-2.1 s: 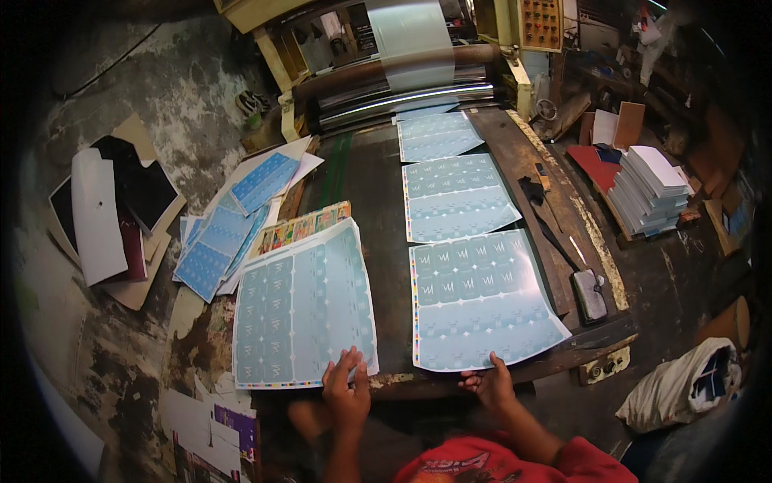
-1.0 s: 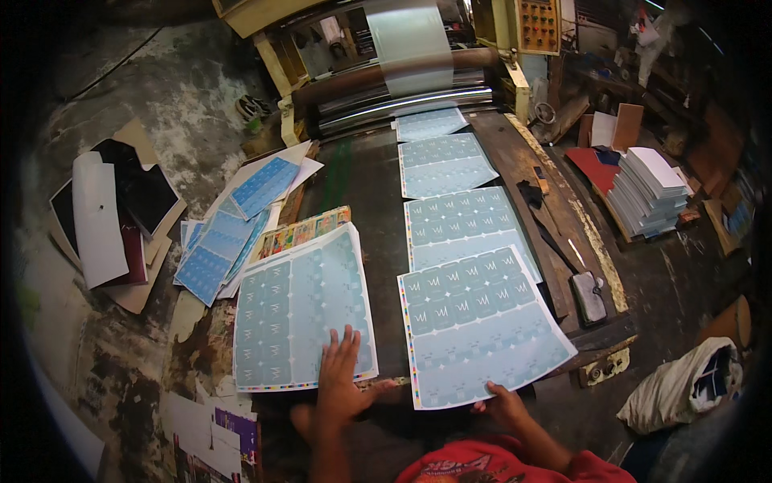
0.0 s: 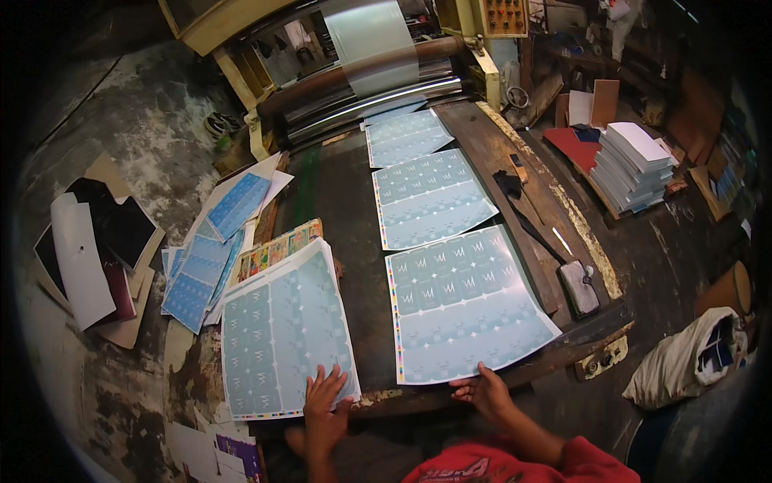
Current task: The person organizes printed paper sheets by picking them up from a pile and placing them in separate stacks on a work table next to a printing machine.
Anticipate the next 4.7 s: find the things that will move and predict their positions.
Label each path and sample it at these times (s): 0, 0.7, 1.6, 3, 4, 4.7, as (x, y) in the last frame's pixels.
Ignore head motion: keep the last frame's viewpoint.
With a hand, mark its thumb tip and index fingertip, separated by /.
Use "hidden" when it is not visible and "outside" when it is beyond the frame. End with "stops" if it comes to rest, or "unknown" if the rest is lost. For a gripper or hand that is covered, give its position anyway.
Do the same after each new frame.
light blue printed sheet: (464, 308) (413, 149) stops
light blue printed sheet: (285, 336) (374, 316) (466, 336) (401, 123) stops
light blue printed sheet: hidden (243, 365) (243, 365) (446, 363) (484, 319) (426, 195)
light blue printed sheet: hidden hidden hidden (276, 340) (297, 333) (317, 332)
left hand: (356, 396)/(345, 375) (389, 421)/(394, 418) (349, 387)/(346, 378) (373, 406)/(354, 381) (332, 385)/(320, 369) (342, 399)/(350, 392)
right hand: (483, 363)/(459, 373) (475, 371)/(457, 366) (493, 385)/(472, 391) (483, 406)/(475, 403) (470, 374)/(449, 385) (476, 376)/(459, 368)

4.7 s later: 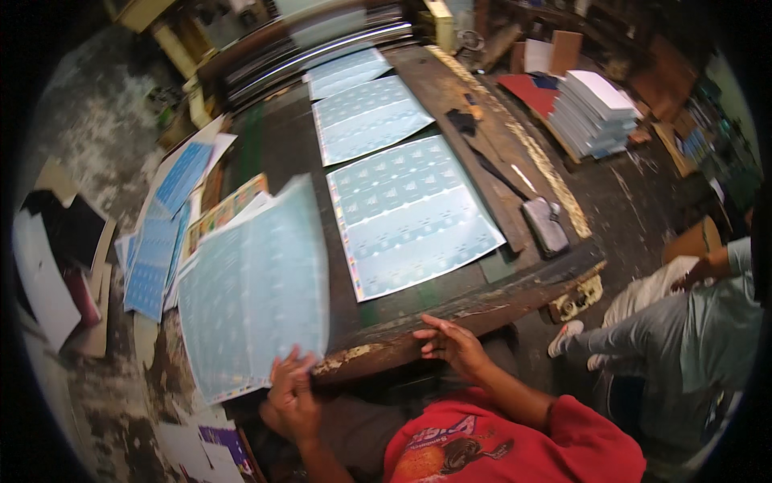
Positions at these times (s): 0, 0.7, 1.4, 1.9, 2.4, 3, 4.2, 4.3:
light blue printed sheet: (256, 296) (428, 304) (416, 249) (407, 208) (362, 92) stops
light blue printed sheet: hidden (237, 310) (237, 310) (232, 312) (338, 271) (436, 291) (458, 125) (458, 125)
light blue printed sheet: hidden hidden hidden hidden (187, 358) (187, 358) (322, 336) (368, 322)
left hand: (304, 368)/(312, 358) (333, 369)/(307, 343) (305, 352)/(297, 338) (284, 354)/(289, 344) (364, 390)/(361, 373) (318, 357)/(303, 341) (379, 393)/(365, 369) (346, 355)/(308, 335)
right hand: (444, 324)/(425, 318) (464, 368)/(451, 371) (448, 299)/(426, 313) (418, 257)/(404, 267) (407, 311)/(397, 310) (451, 345)/(438, 352) (445, 316)/(433, 310) (454, 318)/(444, 316)

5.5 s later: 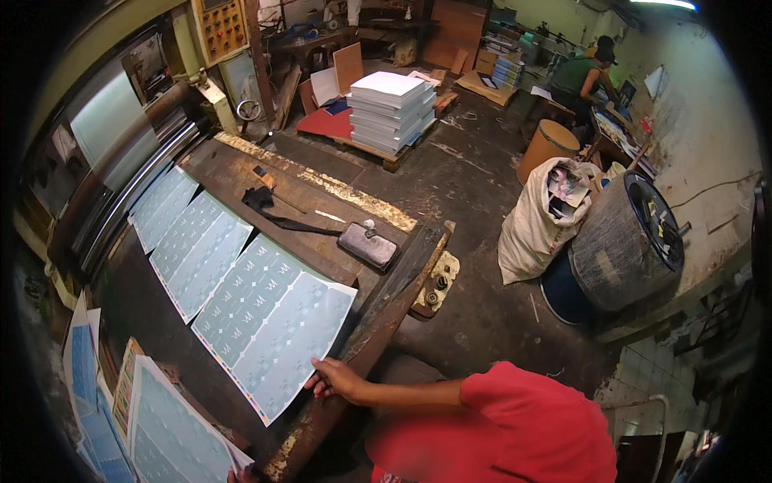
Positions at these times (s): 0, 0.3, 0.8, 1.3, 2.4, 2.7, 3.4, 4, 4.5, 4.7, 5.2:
light blue printed sheet: (275, 326) (265, 315) (75, 293) stops
light blue printed sheet: (179, 432) (179, 432) (194, 421) (309, 356) (154, 200) stops
light blue printed sheet: hidden hidden hidden (176, 430) (173, 450) (176, 454) (143, 470) (226, 374) (160, 360) stops
light blue printed sheet: hidden hidden hidden hidden hidden hidden hidden (176, 465) (189, 433) (244, 390) (320, 368)
left hand: (239, 474)/(226, 475) (235, 481)/(230, 479) outside (257, 480)/(231, 472) (235, 470)/(224, 465) (240, 473)/(233, 468) outside/(223, 482) (260, 472)/(239, 463) (271, 472)/(277, 469) (319, 477)/(304, 467) (254, 471)/(230, 470)
right hand: (312, 360)/(307, 369) (307, 369)/(311, 352) (304, 389)/(293, 385) (345, 407)/(344, 420) (314, 410)/(239, 405) unknown

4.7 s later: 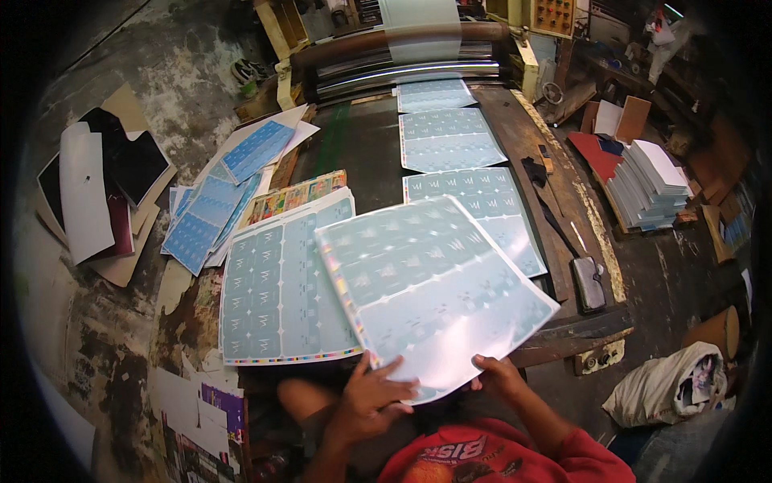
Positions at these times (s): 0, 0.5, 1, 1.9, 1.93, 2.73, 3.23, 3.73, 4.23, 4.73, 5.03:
light blue printed sheet: (489, 214) (489, 214) (458, 176) (431, 95) stops
light blue printed sheet: (434, 296) (489, 333) (493, 296) (513, 210) (515, 210) (424, 129) stops
light blue printed sheet: (283, 290) (283, 290) (283, 290) (283, 290) (283, 290) (305, 268) (450, 274) (470, 249) (424, 200) stops
light blue printed sheet: hidden hidden hidden hidden hidden hidden (288, 290) (288, 290) (426, 296) (478, 323) (472, 295)
left hand: (411, 407)/(408, 389) (359, 352)/(344, 334) (415, 196)/(391, 199) (355, 299)/(344, 258) (354, 315)/(343, 277) (310, 348)/(301, 343) (402, 385)/(383, 342) (336, 343)/(337, 325) (404, 401)/(414, 387) (366, 357)/(353, 334) (345, 338)/(337, 323)
right hand: (479, 359)/(467, 358) (483, 404)/(468, 402) (477, 374)/(461, 374) (476, 289)/(454, 298) (475, 286)/(453, 295) (443, 265)/(430, 259) (448, 336)/(437, 339) (478, 290)/(455, 301) (468, 352)/(459, 347) (486, 381)/(466, 391) (500, 351)/(475, 359)

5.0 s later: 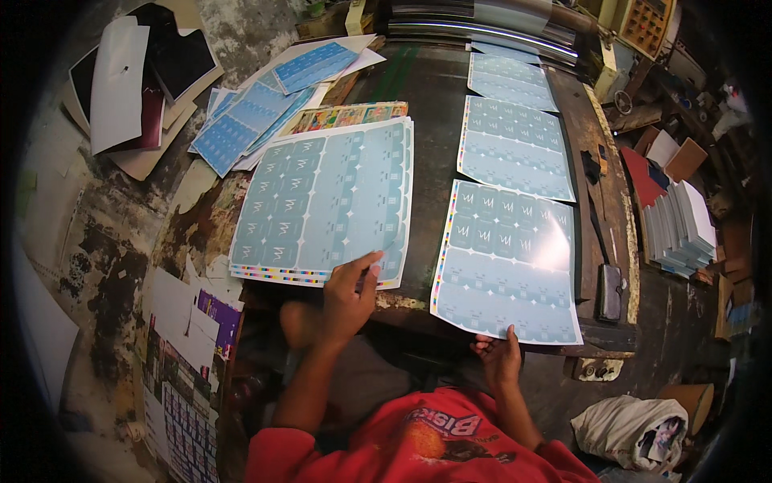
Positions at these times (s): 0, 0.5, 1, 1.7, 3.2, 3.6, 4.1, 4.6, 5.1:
light blue printed sheet: (507, 263) (536, 240) (536, 240) (517, 162) (541, 80) stops
light blue printed sheet: (323, 205) (422, 207) (509, 299) (526, 299) (549, 163) stops
light blue printed sheet: hidden (326, 198) (326, 198) (326, 198) (470, 252) (510, 297) (515, 257) (522, 235) (522, 235)
light blue printed sheet: hidden hidden hidden hidden (334, 204) (334, 204) (360, 196) (389, 197) (520, 288)
left hand: (374, 270)/(371, 252) (400, 315)/(405, 296) (481, 228)/(464, 201) (483, 152)/(462, 147) (416, 355)/(427, 339) (392, 302)/(386, 275) (360, 282)/(364, 271) (358, 285)/(359, 275) (423, 339)/(434, 347)
right hand: (515, 328)/(488, 329) (527, 324)/(515, 307) (499, 360)/(487, 358) (489, 370)/(469, 371) (506, 323)/(490, 310) (493, 360)/(479, 357) (495, 324)/(478, 320) (507, 319)/(499, 306) (490, 396)/(486, 356)

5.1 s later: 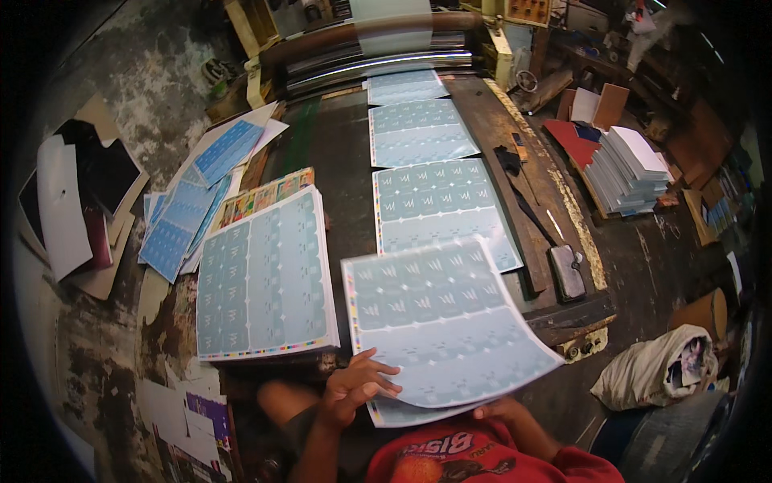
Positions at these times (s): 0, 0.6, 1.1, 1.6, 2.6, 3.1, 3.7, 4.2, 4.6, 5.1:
light blue printed sheet: (440, 211) (435, 187) (439, 156) (369, 105) (369, 105) (369, 105) (369, 105) (369, 105) (369, 105) hidden
light blue printed sheet: (422, 413) (445, 253) (450, 205) (427, 177) stops
light blue printed sheet: (440, 324) (468, 338) (470, 278) (461, 227) (453, 317) (426, 285) (416, 221) stops
light blue printed sheet: (262, 280) (262, 280) (262, 280) (262, 280) (262, 280) (265, 284) (421, 302) (462, 329) (466, 321) (454, 277)
left hand: (374, 391)/(390, 394) (410, 227)/(396, 227) (390, 171)/(376, 181) (374, 191)/(363, 169) (312, 330)/(316, 314) (295, 334)/(303, 324) (386, 396)/(383, 385) (341, 348)/(289, 311) (351, 343)/(302, 295) (312, 324)/(312, 313)
right hand: (474, 415)/(461, 379) (474, 385)/(466, 370) (473, 351)/(465, 344) (472, 336)/(460, 335) (479, 389)/(462, 398) (482, 349)/(468, 353) (467, 352)/(459, 344) (479, 391)/(465, 399) (484, 379)/(466, 385) (486, 342)/(465, 345)

